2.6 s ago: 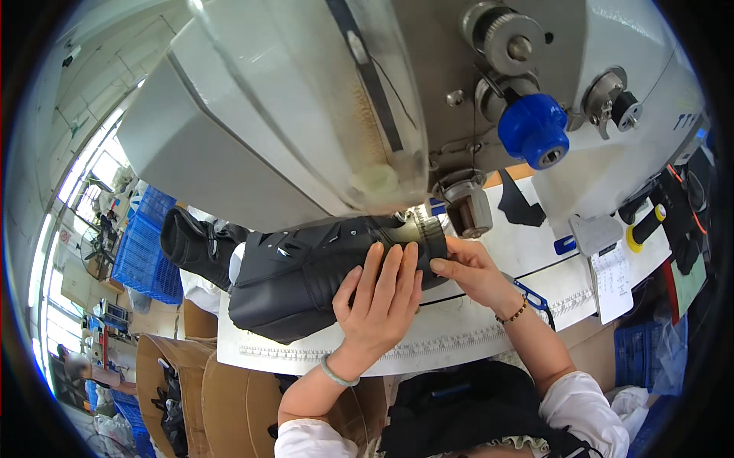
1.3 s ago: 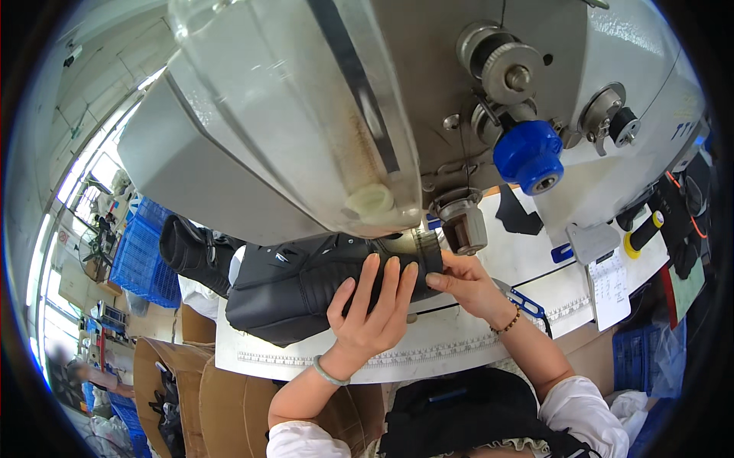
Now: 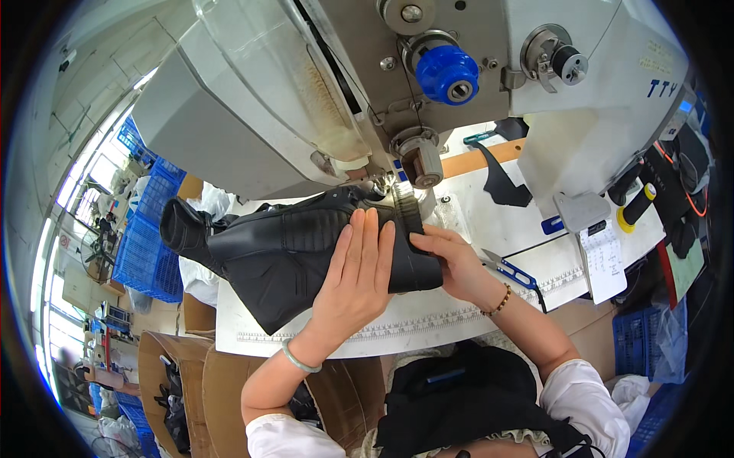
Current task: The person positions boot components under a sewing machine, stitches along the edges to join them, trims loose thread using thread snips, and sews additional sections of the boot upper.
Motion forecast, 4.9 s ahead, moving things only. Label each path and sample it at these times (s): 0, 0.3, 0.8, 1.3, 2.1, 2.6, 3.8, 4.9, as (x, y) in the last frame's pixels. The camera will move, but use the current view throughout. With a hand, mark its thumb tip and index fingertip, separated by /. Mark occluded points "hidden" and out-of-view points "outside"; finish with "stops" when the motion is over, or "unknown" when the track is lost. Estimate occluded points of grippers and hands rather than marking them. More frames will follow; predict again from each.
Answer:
left hand: (380, 267)/(382, 228) (383, 273)/(383, 227) (382, 274)/(384, 228) (386, 263)/(387, 227) (385, 261)/(388, 225) (392, 263)/(394, 226) (392, 268)/(395, 228) (400, 280)/(390, 218)

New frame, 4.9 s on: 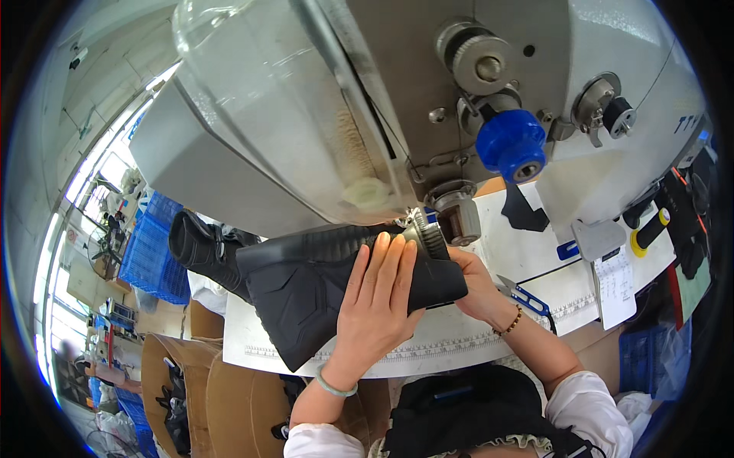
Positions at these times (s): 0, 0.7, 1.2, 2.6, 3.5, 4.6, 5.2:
left hand: (415, 308)/(409, 248) (413, 303)/(419, 257) (416, 304)/(422, 253) (417, 300)/(414, 247) (417, 302)/(408, 263) (414, 296)/(425, 266) (418, 302)/(421, 266)
right hand: (430, 274)/(417, 259) (426, 272)/(413, 262) (432, 269)/(419, 259) (433, 271)/(418, 257) (438, 278)/(419, 260) (441, 286)/(427, 252) (439, 270)/(423, 263)

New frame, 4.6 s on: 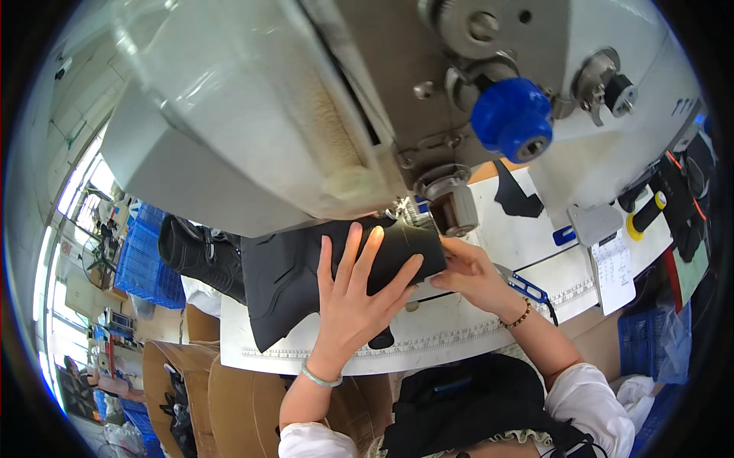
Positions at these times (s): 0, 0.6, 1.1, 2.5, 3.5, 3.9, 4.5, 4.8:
black leather boot upper: (327, 269) (331, 268) (328, 268) (333, 270) (330, 259) (330, 248) (331, 247) (339, 248)
left hand: (408, 289)/(417, 258) (411, 295)/(413, 258) (424, 299)/(402, 249) (425, 292)/(407, 250) (404, 280)/(399, 242) (395, 270)/(394, 235) (382, 294)/(378, 261) (387, 292)/(386, 262)
right hand: (434, 278)/(418, 244) (431, 262)/(415, 255) (435, 257)/(416, 251) (426, 283)/(409, 259) (411, 286)/(396, 254) (402, 284)/(390, 251) (416, 280)/(407, 258) (420, 282)/(410, 262)

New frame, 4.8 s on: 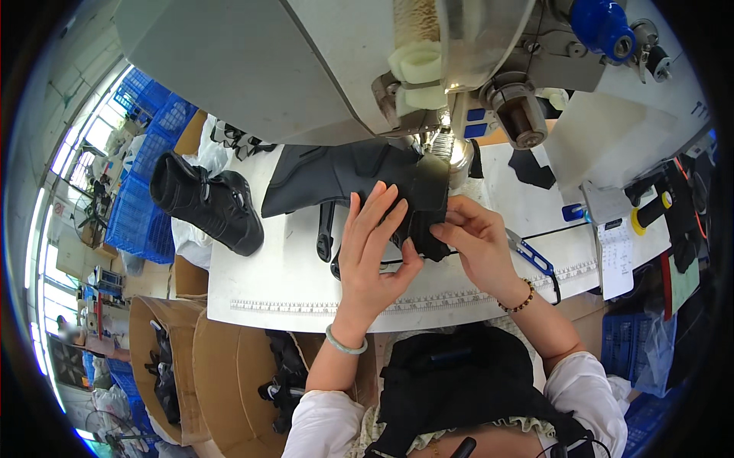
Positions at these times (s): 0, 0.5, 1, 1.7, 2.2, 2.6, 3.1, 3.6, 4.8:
left hand: (400, 241)/(405, 205) (407, 242)/(430, 201) (401, 248)/(420, 197) (411, 224)/(425, 197) (421, 224)/(439, 191) (436, 214)/(442, 187) (445, 208)/(440, 184) (425, 206)/(436, 186) (440, 196)/(447, 181)
right hand: (438, 232)/(429, 209) (431, 229)/(427, 214) (435, 213)/(434, 221) (426, 220)/(427, 213) (428, 229)/(424, 209) (425, 236)/(419, 215) (421, 253)/(415, 236) (504, 158)/(492, 136) (458, 140)/(455, 146)

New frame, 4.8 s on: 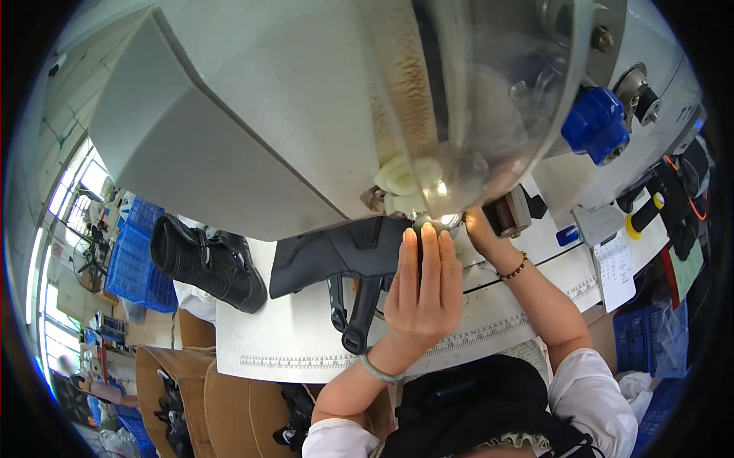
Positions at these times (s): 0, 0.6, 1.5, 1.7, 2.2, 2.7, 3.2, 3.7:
black leather boot upper: (361, 252) (359, 244) (362, 235) (362, 234) (355, 232) (353, 229) (348, 231) (354, 228)
left hand: (434, 254)/(440, 239) (420, 259)/(426, 242) (407, 252)/(420, 237) (401, 253)/(417, 239) (401, 248)/(415, 237) (399, 241)/(413, 232) (392, 248)/(406, 228) (388, 243)/(398, 230)
right hand: (447, 189)/(445, 195) (468, 195)/(462, 188) (471, 200)/(457, 186) (472, 203)/(458, 190) (472, 204)/(461, 193) (470, 202)/(464, 189) (471, 209)/(464, 199) (466, 200)/(459, 192)

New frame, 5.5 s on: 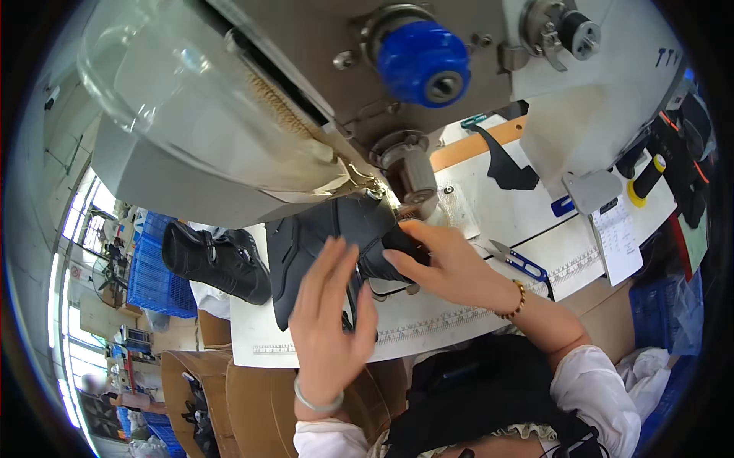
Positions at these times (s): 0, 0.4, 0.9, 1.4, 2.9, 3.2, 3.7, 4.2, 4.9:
black leather boot upper: (338, 235) (318, 249) (316, 258) (315, 259) (313, 255) (308, 255) (312, 262) (331, 251) (337, 251)
left hand: (372, 300)/(358, 256) (379, 267)/(380, 233) (385, 265)/(389, 234) (381, 259)/(392, 227) (382, 251)/(382, 220) (378, 246)/(376, 217) (357, 245)/(349, 219) (271, 256)/(249, 258) (282, 254)/(270, 267)
right hand: (399, 246)/(403, 235) (390, 246)/(381, 247) (395, 254)/(390, 251) (398, 248)/(385, 241) (392, 251)/(381, 250) (392, 250)/(378, 247) (390, 244)/(375, 245) (394, 236)/(385, 245) (396, 241)/(387, 244)

